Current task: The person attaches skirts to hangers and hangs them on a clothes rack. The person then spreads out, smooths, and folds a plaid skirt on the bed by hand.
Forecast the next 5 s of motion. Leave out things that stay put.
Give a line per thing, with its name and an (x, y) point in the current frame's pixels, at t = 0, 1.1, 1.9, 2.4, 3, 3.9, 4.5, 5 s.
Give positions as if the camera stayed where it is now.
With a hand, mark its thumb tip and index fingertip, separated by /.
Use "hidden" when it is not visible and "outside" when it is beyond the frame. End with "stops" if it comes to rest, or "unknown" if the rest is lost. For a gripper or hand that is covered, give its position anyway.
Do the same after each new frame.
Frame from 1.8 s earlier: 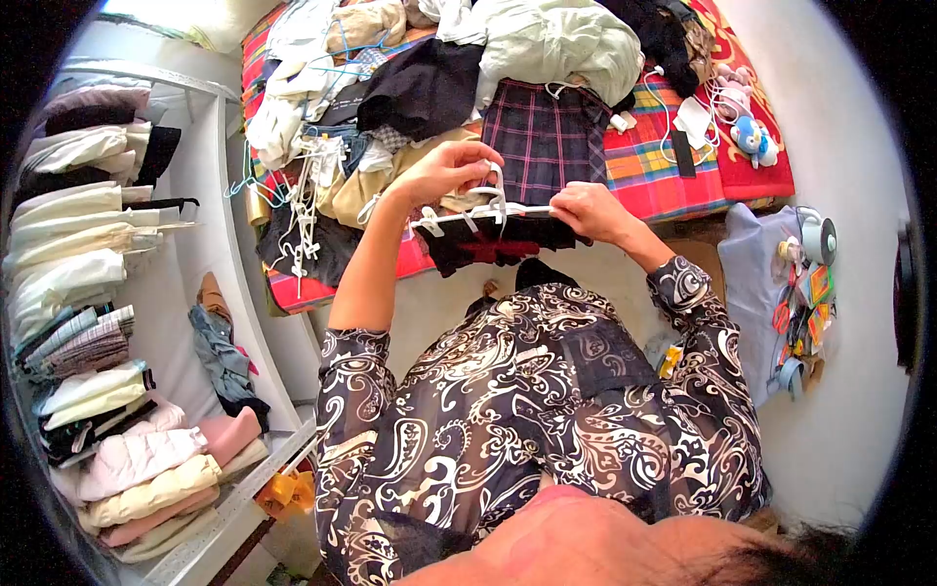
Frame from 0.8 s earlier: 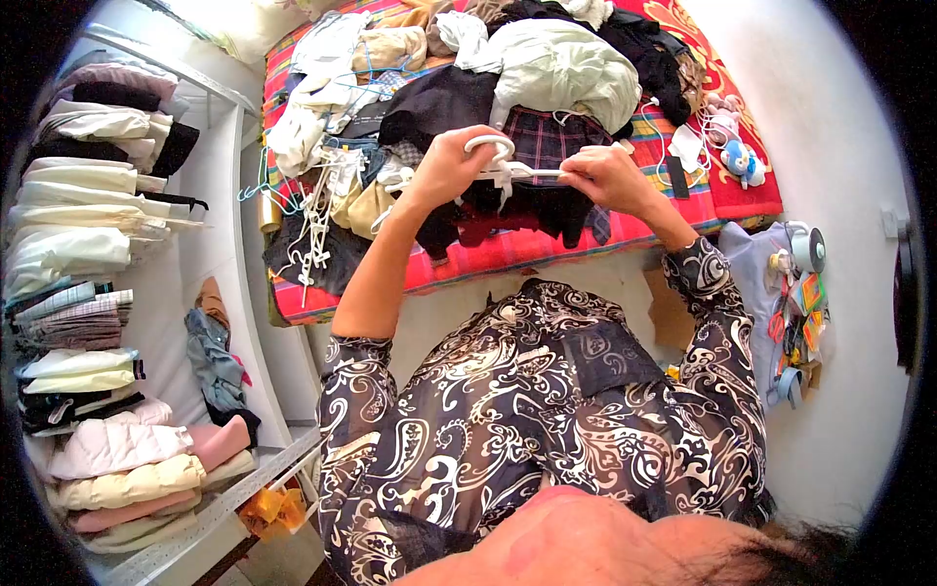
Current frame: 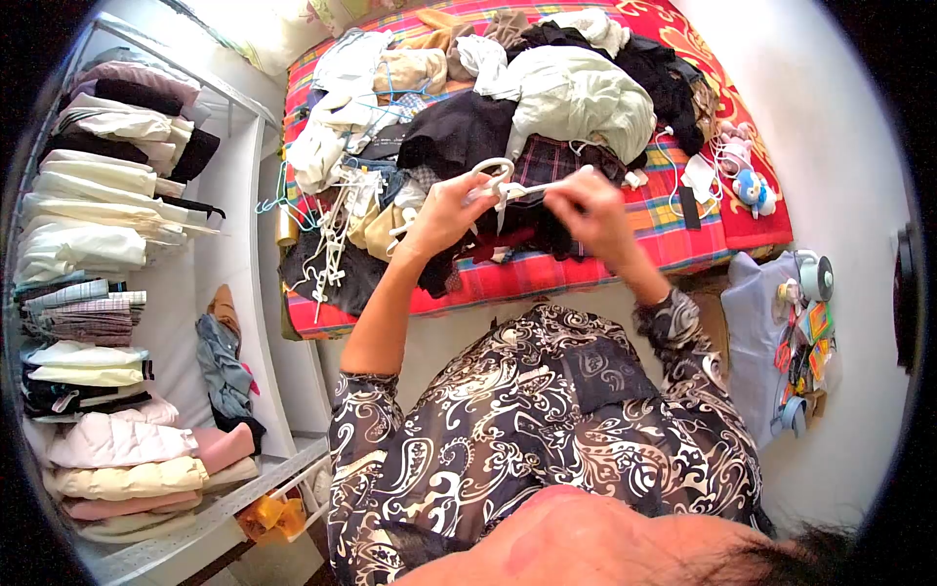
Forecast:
black skirt with red bow on white clip hanger: (501, 224) (496, 206) (467, 177) (421, 235) (257, 435) (182, 415) (137, 335) (137, 323)
left hand: (496, 197)/(493, 181) (471, 183)/(470, 157) (426, 143)/(419, 121) (369, 227)/(353, 200) (225, 419)/(211, 405) (163, 410)/(155, 401) (123, 332)/(117, 316) (93, 278)/(86, 282)
right hand: (550, 202)/(552, 189) (514, 168)/(517, 163) (495, 209)/(498, 206) (474, 200)/(462, 188) (235, 336)/(205, 330) (165, 372)/(164, 365) (137, 298)/(136, 294) unknown

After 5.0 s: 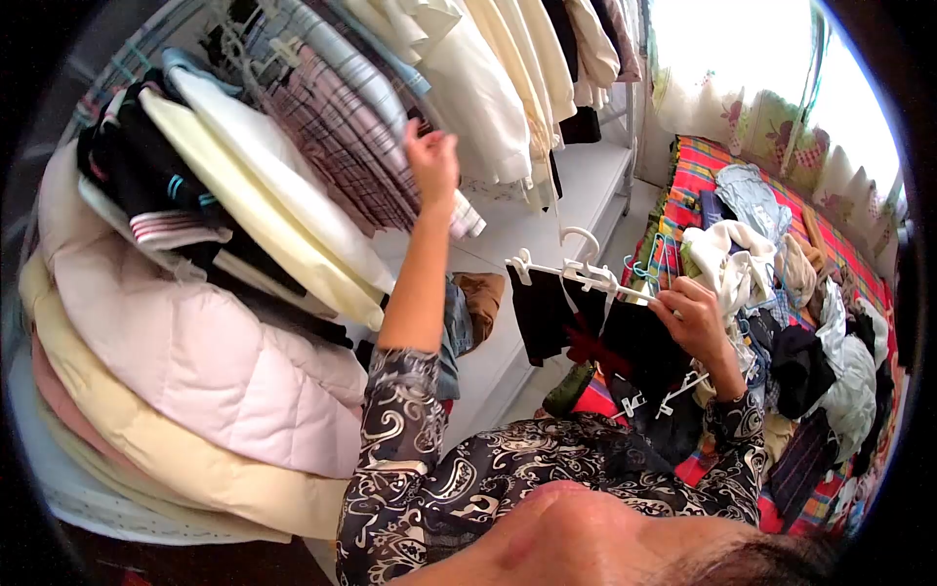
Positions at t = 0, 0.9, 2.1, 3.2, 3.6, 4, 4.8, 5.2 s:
black skirt with red bow on white clip hanger: (587, 339) (562, 290) (565, 281) (548, 276) (546, 272) (549, 279) (542, 267) (520, 253)
grey and white plaid skirt on clip hanger: (463, 217) (412, 212) (360, 232) (383, 225) (422, 249) stops
left hand: (454, 134)/(419, 119) (394, 185)/(349, 182) (321, 220)/(319, 223) (355, 209)/(354, 211) (423, 149)/(400, 120) (394, 140)/(362, 115) (309, 169)/(297, 154) (355, 141)/(355, 124)

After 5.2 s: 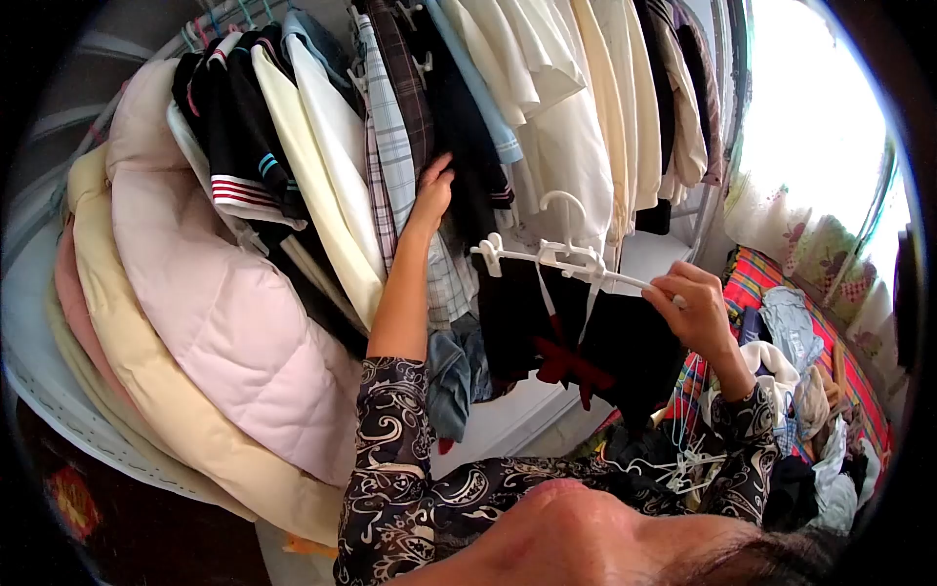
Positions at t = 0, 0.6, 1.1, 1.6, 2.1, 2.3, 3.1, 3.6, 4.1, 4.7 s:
black skirt with red bow on white clip hanger: (577, 330) (504, 262) (491, 247) (492, 255) (491, 312) (484, 317) (498, 307) (482, 248) (463, 243) (480, 220)
grey and white plaid skirt on clip hanger: (448, 281) (448, 281) (448, 281) (448, 281) (448, 281) (448, 281) (470, 174) (480, 148) (460, 141) (463, 123)
left hand: (450, 171)/(453, 154) (405, 138)/(404, 141) (435, 115)/(437, 114) (447, 121)/(452, 110) (376, 105)/(388, 98) (373, 112)/(381, 101) (462, 125)/(428, 109) (474, 122)/(462, 114) (438, 101)/(446, 111) (405, 123)/(404, 125)
right hand: (651, 290)/(656, 286) (544, 191)/(550, 188) (513, 172)/(524, 172) (529, 207)/(536, 204) (544, 256)/(550, 250) (543, 276)/(549, 269) (576, 275)/(584, 270) (504, 199)/(514, 198) (485, 174)/(495, 170) (503, 149)/(510, 149)

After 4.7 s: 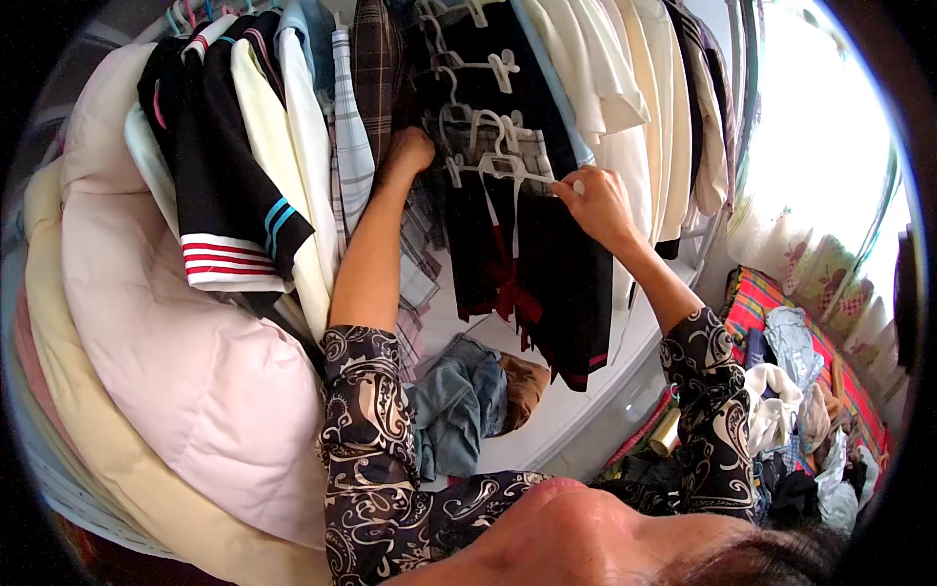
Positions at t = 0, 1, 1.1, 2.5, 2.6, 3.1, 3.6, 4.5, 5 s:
black skirt with red bow on white clip hanger: (527, 267) (510, 283) (511, 288) (503, 261) (503, 268) (509, 262) (520, 322) (490, 316) (490, 297)
grey and white plaid skirt on clip hanger: (498, 146) (508, 161) (511, 165) (515, 152) (516, 153) (512, 246) stops
left hand: (426, 141)/(422, 144) (471, 115)/(468, 116) (476, 116)/(472, 119) (458, 113)/(463, 108) (460, 120)/(465, 115) (475, 182)/(451, 163) (492, 293)/(482, 288) (518, 324)/(501, 314) (537, 353)/(528, 345)
right hand: (558, 185)/(563, 184) (521, 206)/(534, 208) (513, 215)/(525, 216) (512, 180)/(531, 185) (512, 186)/(532, 187) (532, 266)/(559, 225) (574, 364)/(581, 351) (516, 348)/(513, 325) (538, 344)/(532, 322)

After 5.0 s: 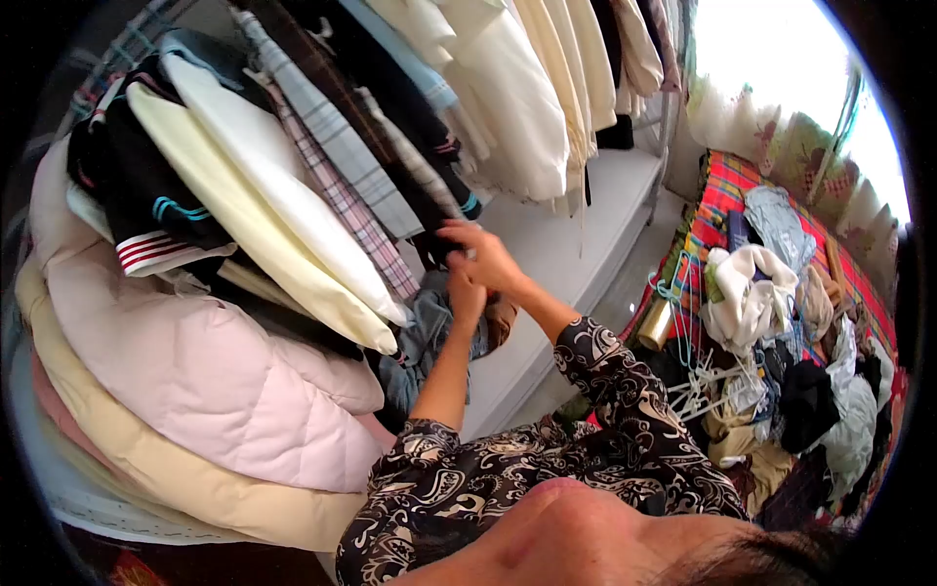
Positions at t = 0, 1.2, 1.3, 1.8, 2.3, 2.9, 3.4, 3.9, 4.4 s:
black skirt with red bow on white clip hanger: (425, 223) (453, 240) stops
left hand: (478, 265)/(469, 259) (574, 417)/(579, 410) (580, 422)/(584, 417) (617, 461)/(619, 458) (677, 499)/(677, 496) (756, 490)/(752, 473) (766, 479)/(759, 479) (716, 518)/(714, 513) (730, 515)/(728, 504)
right hand: (458, 255)/(448, 235) (632, 458)/(631, 452) (648, 483)/(646, 479) (636, 529)/(634, 523) (702, 552)/(700, 547) (706, 578)/(704, 574) (760, 559)/(757, 556) (795, 503)/(795, 500) (815, 492)/(809, 498)

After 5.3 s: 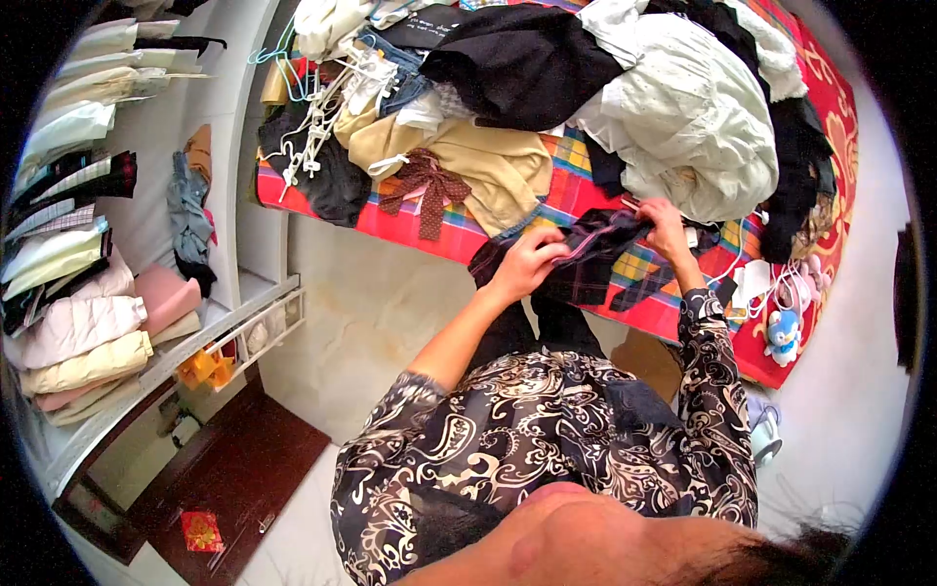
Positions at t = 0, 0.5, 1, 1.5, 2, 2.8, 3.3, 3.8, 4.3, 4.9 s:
dark pleated skirt with pink plaid lines: (574, 253) (552, 299) (565, 307) (473, 436) (487, 415) (508, 413) (530, 284) (533, 254) stops
left hand: (553, 259)/(562, 247) (488, 293)/(493, 273) (468, 311)/(479, 298) (420, 407)/(427, 401) (429, 423)/(437, 416) (455, 387)/(458, 377) (453, 207)/(462, 197) (447, 226)/(433, 215) (466, 189)/(469, 172) (466, 190)/(464, 179)
right hand: (648, 230)/(641, 211) (616, 292)/(614, 276) (646, 321)/(638, 304) (547, 424)/(540, 412) (557, 418)/(548, 410) (576, 420)/(579, 407) (631, 229)/(638, 211) (613, 277)/(628, 262) (625, 229)/(627, 217) (593, 209)/(599, 202)

